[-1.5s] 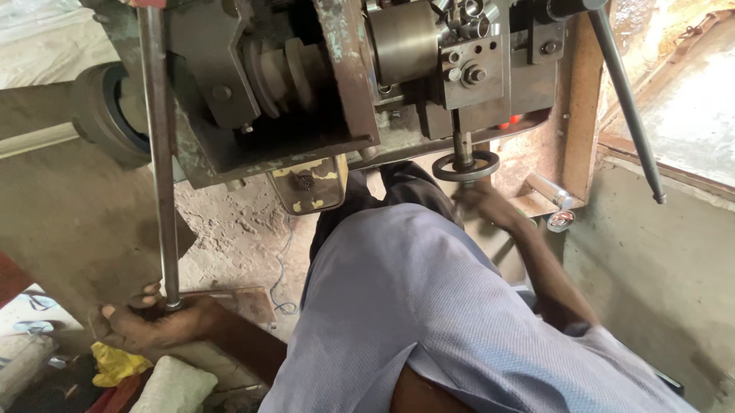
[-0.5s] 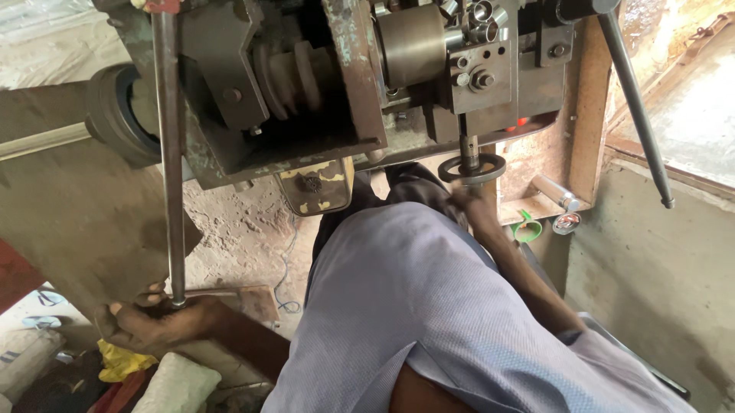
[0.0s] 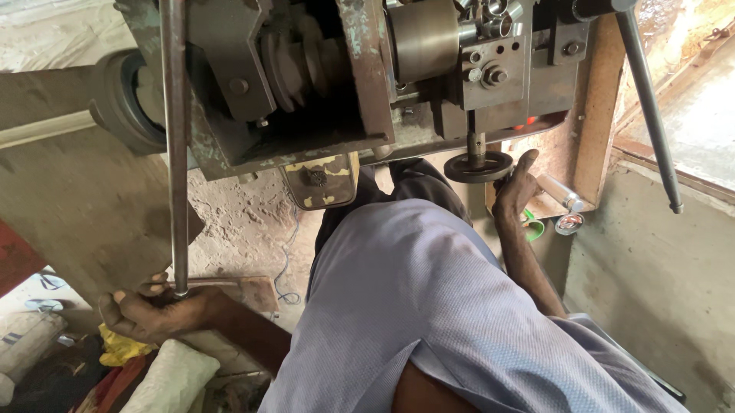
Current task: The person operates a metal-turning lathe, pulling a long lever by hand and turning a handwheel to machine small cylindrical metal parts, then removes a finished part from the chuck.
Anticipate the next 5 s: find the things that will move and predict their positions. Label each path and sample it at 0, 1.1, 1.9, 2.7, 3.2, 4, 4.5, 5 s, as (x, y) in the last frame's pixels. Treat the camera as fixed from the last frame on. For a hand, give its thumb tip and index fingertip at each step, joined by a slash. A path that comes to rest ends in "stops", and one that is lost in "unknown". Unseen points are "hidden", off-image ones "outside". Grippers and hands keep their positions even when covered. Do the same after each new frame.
left hand: (136, 289)/(112, 293) (153, 291)/(126, 301) (136, 298)/(116, 297) (141, 298)/(126, 295) (144, 295)/(122, 300) (150, 300)/(121, 304) (132, 301)/(136, 294) (144, 297)/(129, 295)
right hand: (537, 155)/(507, 182) (466, 191)/(458, 192) (461, 179)/(459, 168) (541, 157)/(514, 185) (447, 173)/(454, 174) (462, 174)/(461, 169) (458, 187)/(463, 172) (538, 159)/(511, 185)

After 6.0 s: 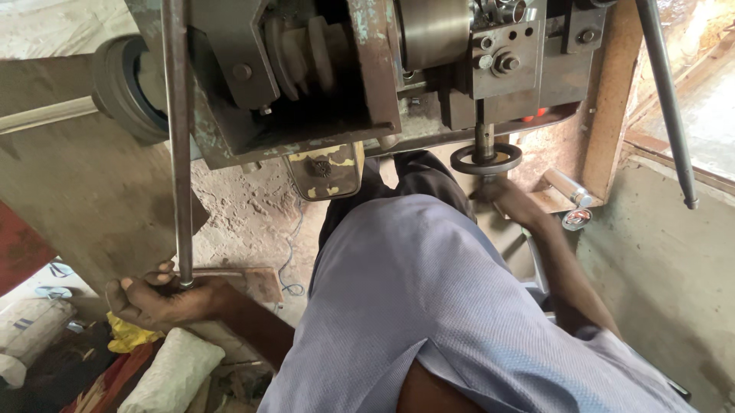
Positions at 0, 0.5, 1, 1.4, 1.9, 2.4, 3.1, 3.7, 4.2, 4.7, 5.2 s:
left hand: (150, 273)/(122, 282) (152, 276)/(147, 286) (140, 282)/(127, 281) (137, 292)/(130, 278) (145, 284)/(130, 282) (148, 274)/(123, 279) (152, 273)/(118, 285) (139, 289)/(133, 278) (143, 283)/(132, 278) (148, 280)/(126, 281) (164, 273)/(138, 291)
right hand: (479, 186)/(473, 190) (458, 178)/(462, 171) (488, 169)/(472, 176) (550, 151)/(518, 175) (544, 148)/(510, 170) (504, 167)/(498, 172) (477, 179)/(469, 182) (539, 150)/(502, 158) (548, 145)/(519, 177) (453, 161)/(458, 166) (470, 167)/(461, 167)

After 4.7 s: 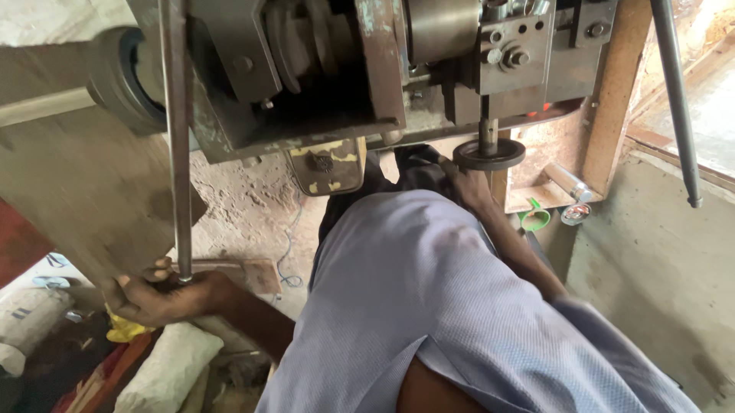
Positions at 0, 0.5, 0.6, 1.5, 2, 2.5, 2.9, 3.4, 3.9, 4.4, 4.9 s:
left hand: (146, 277)/(124, 277) (163, 270)/(136, 287) (170, 270)/(145, 284) (138, 283)/(119, 274) (142, 276)/(127, 274) (152, 270)/(119, 281) (156, 272)/(130, 282) (149, 270)/(119, 280) (150, 275)/(119, 278) (147, 273)/(118, 279) (145, 275)/(123, 274)
right hand: (456, 157)/(460, 162) (472, 164)/(463, 163) (483, 157)/(473, 153) (532, 151)/(501, 156) (556, 148)/(524, 176) (454, 161)/(460, 161) (471, 178)/(465, 183) (475, 177)/(468, 175) (511, 157)/(492, 170) (553, 144)/(524, 174) (484, 160)/(481, 165)

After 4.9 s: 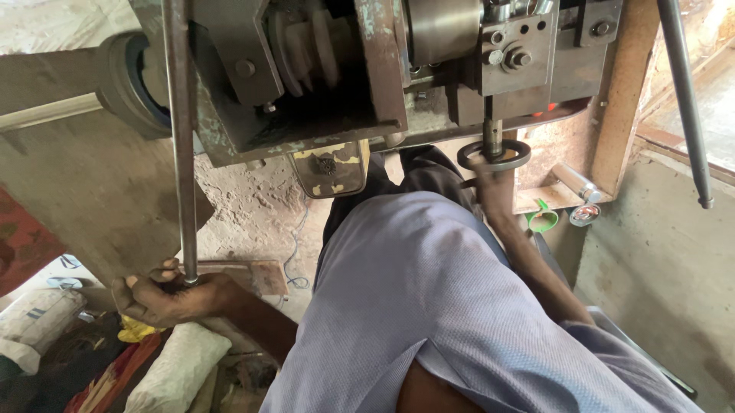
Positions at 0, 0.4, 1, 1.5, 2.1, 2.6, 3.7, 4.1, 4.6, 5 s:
left hand: (146, 275)/(124, 274) (159, 266)/(129, 277) (153, 265)/(119, 276) (150, 275)/(122, 274) (148, 273)/(122, 278) (143, 273)/(118, 276) (150, 271)/(120, 279) stops
right hand: (487, 157)/(484, 163) (490, 181)/(481, 181) (469, 173)/(464, 174) (513, 155)/(493, 156) (559, 141)/(530, 169) (464, 156)/(462, 151) (480, 155)/(472, 155) (539, 146)/(505, 148) (554, 137)/(519, 171) (469, 156)/(472, 160)

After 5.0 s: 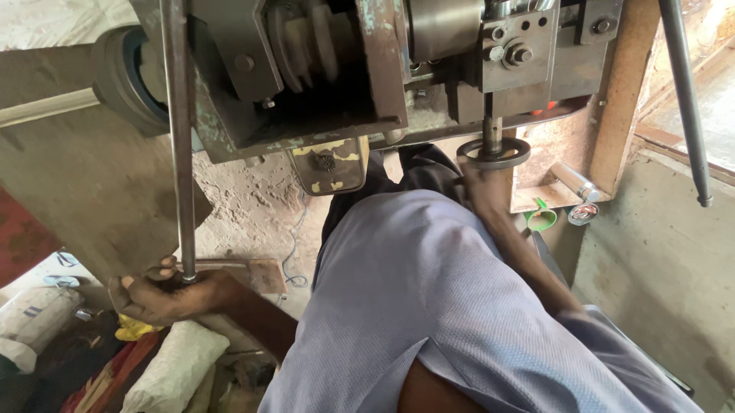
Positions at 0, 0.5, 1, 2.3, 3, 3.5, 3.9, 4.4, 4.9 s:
left hand: (153, 267)/(126, 275) (157, 271)/(129, 284) (143, 270)/(113, 279) (143, 276)/(123, 274) (162, 271)/(136, 283) (137, 275)/(137, 270) (143, 276)/(146, 271) (151, 270)/(121, 277) (150, 269)/(123, 275)
right hand: (470, 156)/(473, 161) (463, 168)/(465, 167) (493, 175)/(486, 171) (539, 143)/(509, 161) (469, 163)/(468, 160) (494, 174)/(490, 169) (508, 155)/(489, 157) (558, 141)/(521, 167) (497, 155)/(492, 162)

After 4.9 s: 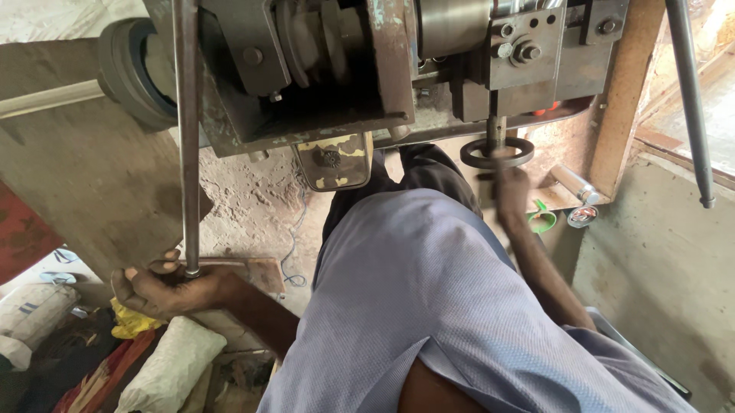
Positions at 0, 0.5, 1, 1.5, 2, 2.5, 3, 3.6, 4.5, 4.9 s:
left hand: (152, 264)/(124, 269) (152, 264)/(125, 268) (152, 265)/(123, 268) (135, 277)/(145, 264) (144, 274)/(126, 270) (148, 267)/(123, 269) (154, 261)/(127, 268) (148, 263)/(125, 268) (146, 273)/(125, 272) (147, 269)/(125, 270)
right hand: (499, 156)/(493, 163) (478, 178)/(472, 180) (474, 175)/(472, 170) (509, 154)/(488, 159) (558, 144)/(524, 174) (492, 160)/(488, 164) (469, 177)/(467, 181) (502, 170)/(495, 164) (559, 145)/(524, 170) (539, 144)/(509, 165)

